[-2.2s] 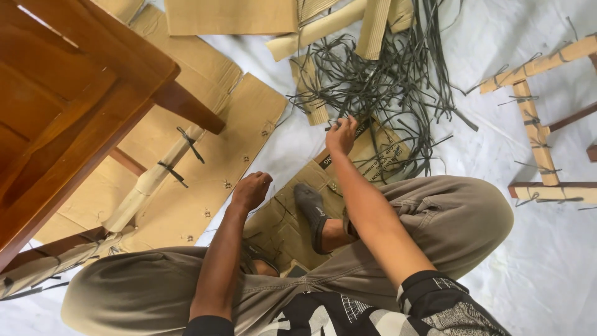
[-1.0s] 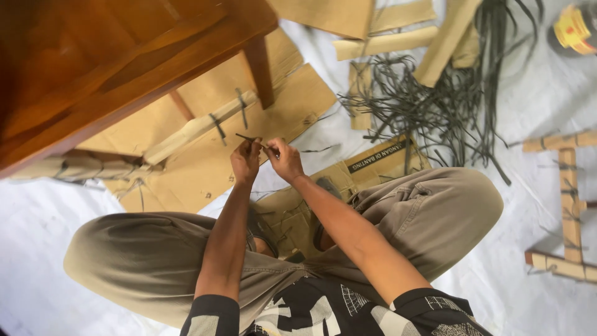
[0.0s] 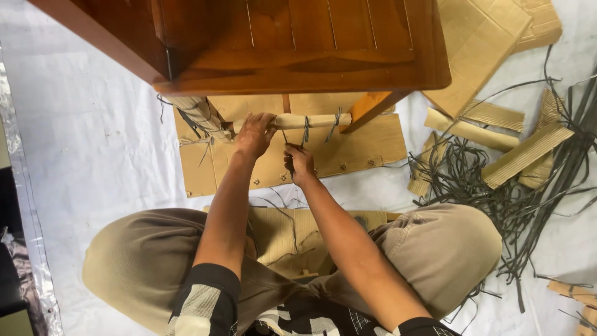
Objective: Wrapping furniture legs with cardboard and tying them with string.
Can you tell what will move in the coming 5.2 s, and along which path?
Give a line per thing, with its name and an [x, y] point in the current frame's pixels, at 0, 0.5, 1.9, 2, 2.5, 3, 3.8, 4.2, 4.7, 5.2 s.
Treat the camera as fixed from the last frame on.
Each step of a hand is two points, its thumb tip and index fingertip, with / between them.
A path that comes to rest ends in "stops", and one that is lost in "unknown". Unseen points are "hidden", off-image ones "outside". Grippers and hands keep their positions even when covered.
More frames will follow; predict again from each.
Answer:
black plastic tie string: [288, 152] [277, 150] [269, 117] [271, 117] [272, 115] [272, 121] [274, 128] [274, 133] [272, 131] [273, 128]
left hand: [275, 130]/[274, 120] [274, 128]/[270, 118] [270, 116]/[269, 119] [271, 117]/[270, 119] [270, 116]/[268, 118] [272, 116]/[270, 117] [272, 117]/[269, 119] [273, 117]/[269, 122] [275, 123]/[273, 125] [277, 128]/[274, 129]
right hand: [286, 146]/[287, 144] [277, 133]/[279, 132] [273, 106]/[270, 111] [274, 106]/[272, 111] [283, 93]/[275, 106] [279, 139]/[281, 133] [274, 136]/[272, 138] [274, 145]/[271, 151] [274, 138]/[267, 139] [273, 133]/[271, 133]

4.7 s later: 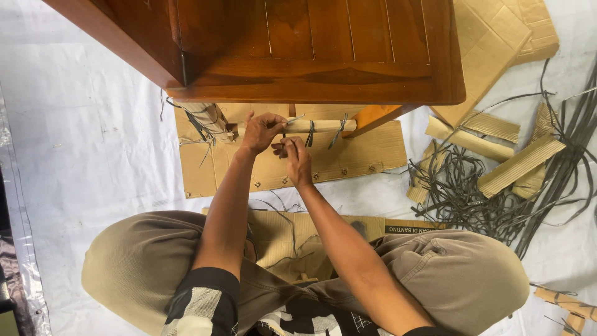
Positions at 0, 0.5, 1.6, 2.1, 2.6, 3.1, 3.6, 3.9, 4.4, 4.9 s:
left hand: [286, 125]/[284, 127] [287, 130]/[285, 130] [281, 133]/[282, 130] [288, 129]/[281, 129] [283, 122]/[279, 123] [274, 114]/[273, 115] [281, 121]/[273, 127] [285, 126]/[278, 131] [279, 132]/[282, 127] [279, 132]/[281, 129]
right hand: [287, 140]/[279, 142] [287, 136]/[286, 136] [287, 134]/[285, 135] [291, 130]/[291, 132] [288, 134]/[289, 136] [285, 140]/[286, 140] [289, 132]/[288, 130] stops

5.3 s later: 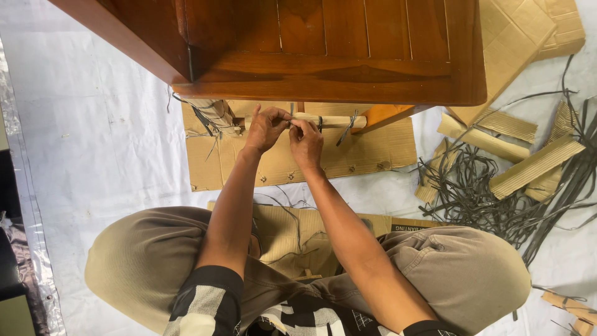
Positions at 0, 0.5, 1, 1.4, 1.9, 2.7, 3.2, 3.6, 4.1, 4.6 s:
black plastic tie string: [291, 119] [292, 122] [292, 122] [289, 130] [289, 131] [290, 126] stops
left hand: [286, 124]/[288, 121] [287, 122]/[285, 123] [289, 121]/[286, 123] [287, 117]/[283, 119] [288, 118]/[283, 119] [294, 125]/[284, 109] [344, 174]/[351, 160] [350, 196]/[355, 193] [361, 201]/[364, 199] [361, 199]/[363, 196]
right hand: [292, 128]/[290, 123] [291, 128]/[289, 124] [289, 128]/[290, 124] [288, 140]/[289, 141] [288, 144]/[289, 148] [300, 163]/[300, 168] [349, 180]/[348, 180] [398, 191]/[401, 189] [421, 209]/[431, 200] [413, 213]/[423, 208]

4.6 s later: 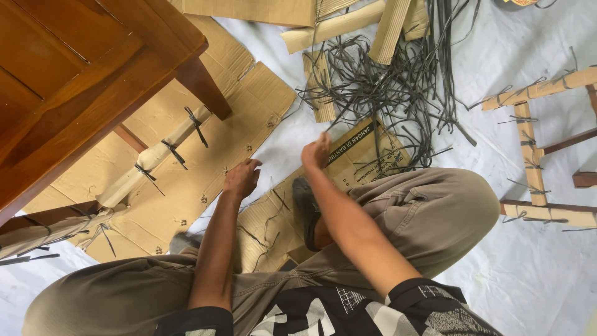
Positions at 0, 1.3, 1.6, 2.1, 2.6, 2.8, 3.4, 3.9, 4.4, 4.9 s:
black plastic tie string: [333, 124] [274, 125] [278, 118] [208, 147] [165, 181] [156, 190] [177, 188] [136, 190] [128, 195] [116, 191]
wide black plastic strip: hidden [254, 125] [258, 139] [270, 144] stops
left hand: [258, 172]/[259, 167] [238, 164]/[240, 163] [242, 170]/[245, 165] [212, 149]/[209, 143] [162, 176]/[160, 177] [131, 184]/[135, 185] [102, 179]/[80, 167] [106, 178]/[98, 168] [105, 178]/[91, 166] [85, 167]/[91, 162]
right hand: [317, 144]/[323, 133] [276, 128]/[272, 129] [279, 112]/[276, 117] [219, 150]/[220, 152] [167, 182]/[167, 186] [163, 190]/[168, 194] [182, 189]/[185, 196] [129, 187]/[131, 183] [111, 177]/[112, 176] [109, 182]/[104, 181]

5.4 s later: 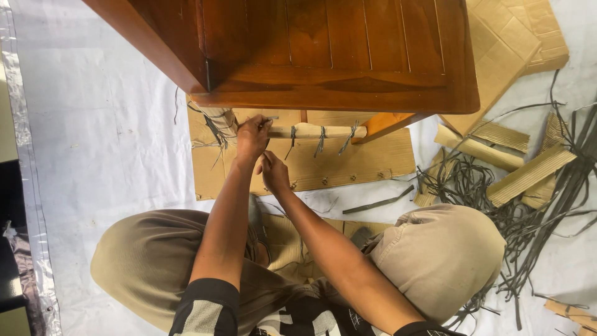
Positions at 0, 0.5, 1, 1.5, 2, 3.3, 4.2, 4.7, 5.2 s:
black plastic tie string: [264, 147] [270, 133] [270, 128] [271, 126] [271, 136] stops
left hand: [271, 124]/[271, 125] [269, 130]/[269, 130] [272, 131]/[272, 130] [270, 135]/[269, 130] [272, 130]/[271, 128] [267, 141]/[268, 138] [268, 146]/[268, 142] [272, 153]/[271, 147] [264, 145]/[263, 145]
right hand: [261, 158]/[256, 158] [273, 131]/[273, 136] [272, 116]/[272, 122] [272, 107]/[276, 108] [274, 145]/[275, 153] [272, 152]/[268, 154] [278, 147]/[275, 147] [267, 134]/[269, 136] [269, 137]/[268, 136]

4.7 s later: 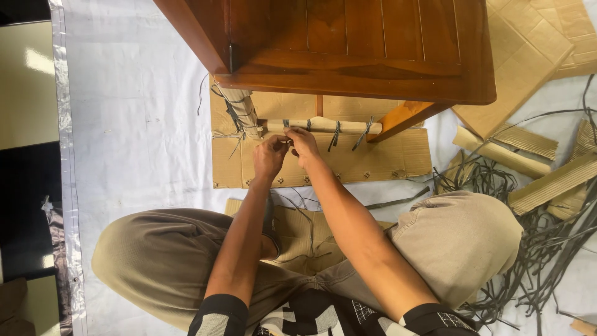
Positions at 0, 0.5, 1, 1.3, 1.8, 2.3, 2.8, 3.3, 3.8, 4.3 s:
left hand: [288, 146]/[287, 141] [281, 138]/[280, 139] [286, 130]/[289, 126] [282, 132]/[290, 125] [286, 129]/[289, 125] [284, 127]/[287, 122] [285, 134]/[286, 130] [289, 131]/[287, 127] [282, 120]/[281, 119] [283, 114]/[280, 115]
right hand: [285, 128]/[286, 131] [286, 131]/[286, 130] [288, 133]/[288, 132] [292, 130]/[290, 133] [294, 130]/[295, 128] [288, 132]/[286, 131] [293, 130]/[292, 128] [293, 130]/[293, 127] [288, 136]/[289, 134] [288, 140]/[289, 141]

